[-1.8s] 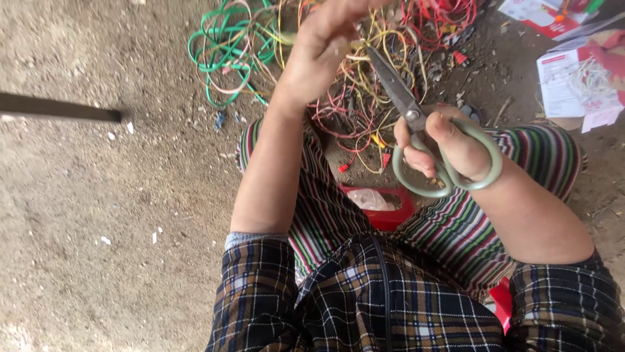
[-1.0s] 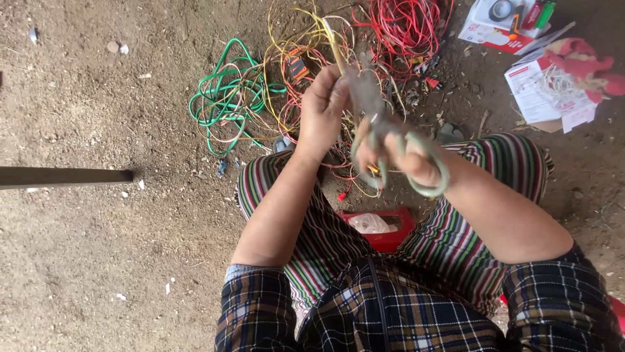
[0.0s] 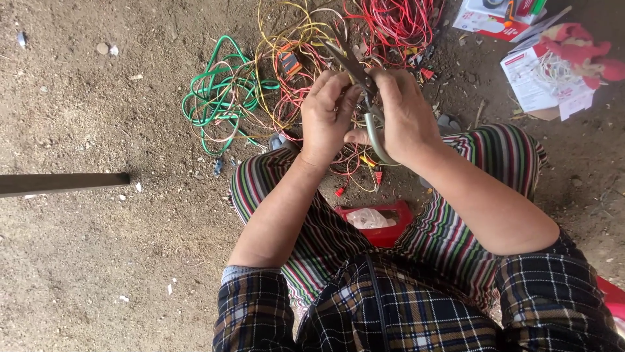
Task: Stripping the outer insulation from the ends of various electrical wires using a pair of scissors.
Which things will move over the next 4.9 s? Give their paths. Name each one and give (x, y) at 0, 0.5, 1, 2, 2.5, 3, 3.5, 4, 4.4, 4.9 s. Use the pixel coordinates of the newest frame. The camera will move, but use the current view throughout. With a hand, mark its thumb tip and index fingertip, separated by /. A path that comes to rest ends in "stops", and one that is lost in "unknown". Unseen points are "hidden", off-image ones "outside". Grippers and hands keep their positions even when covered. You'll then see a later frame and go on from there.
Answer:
large scissors with grey-green handles: (369, 94) (372, 100) (392, 74) (417, 70) (421, 73) (419, 79) (402, 94) (408, 94) (404, 99) (399, 99)
pale yellow sheathed cable: (341, 68) (344, 72) (338, 72) (316, 69) (316, 83) (320, 89) (317, 88) (314, 74) (334, 84) (335, 80)
left hand: (356, 84)/(354, 86) (357, 86)/(356, 87) (342, 86)/(350, 86) (311, 75)/(313, 71) (315, 85)/(313, 75) (318, 91)/(319, 83) (313, 92)/(316, 85) (311, 83)/(309, 81) (332, 91)/(327, 92) (334, 78)/(327, 83)
right hand: (341, 140)/(371, 77) (350, 111)/(370, 88) (389, 101)/(376, 87) (393, 96)/(409, 48) (410, 89)/(411, 54) (410, 91)/(407, 61) (394, 118)/(393, 79) (391, 114)/(390, 86) (386, 117)/(385, 103) (384, 119)/(383, 97)

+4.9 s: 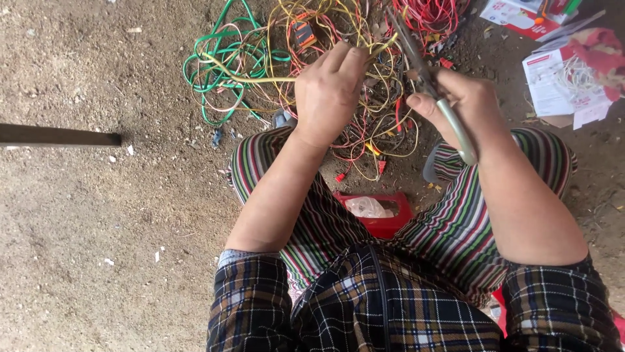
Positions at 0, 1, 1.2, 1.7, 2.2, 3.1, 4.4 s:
large scissors with grey-green handles: (432, 88) (438, 81) (437, 89) (406, 114) (390, 107) (375, 111) (373, 129)
pale yellow sheathed cable: (369, 58) (347, 72) (342, 73) (323, 75) (298, 59) (301, 73) (303, 80)
left hand: (368, 56)/(359, 60) (345, 70)/(348, 69) (344, 72)/(342, 75) (324, 47)/(311, 60) (265, 21)/(295, 34) (277, 15)/(285, 44) (290, 15)/(286, 43)
right hand: (412, 108)/(414, 83) (424, 115)/(432, 63) (421, 112)/(430, 69) (398, 135)/(397, 99) (378, 124)/(385, 88) (367, 141)/(372, 85) (367, 168)/(365, 106)

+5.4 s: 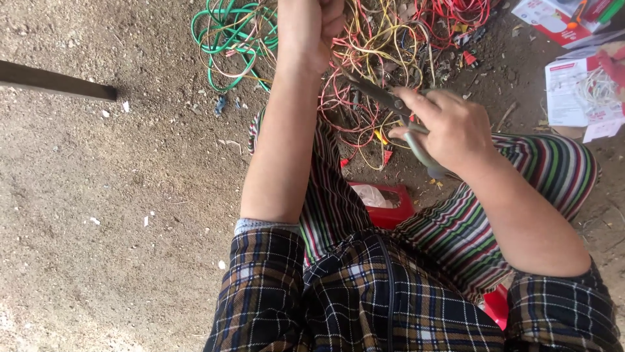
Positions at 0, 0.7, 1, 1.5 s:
large scissors with grey-green handles: (404, 113) (410, 101) (408, 104) (405, 104)
right hand: (389, 133)/(400, 90) (400, 158)/(410, 79) (397, 148)/(405, 80) (388, 130)/(402, 74)

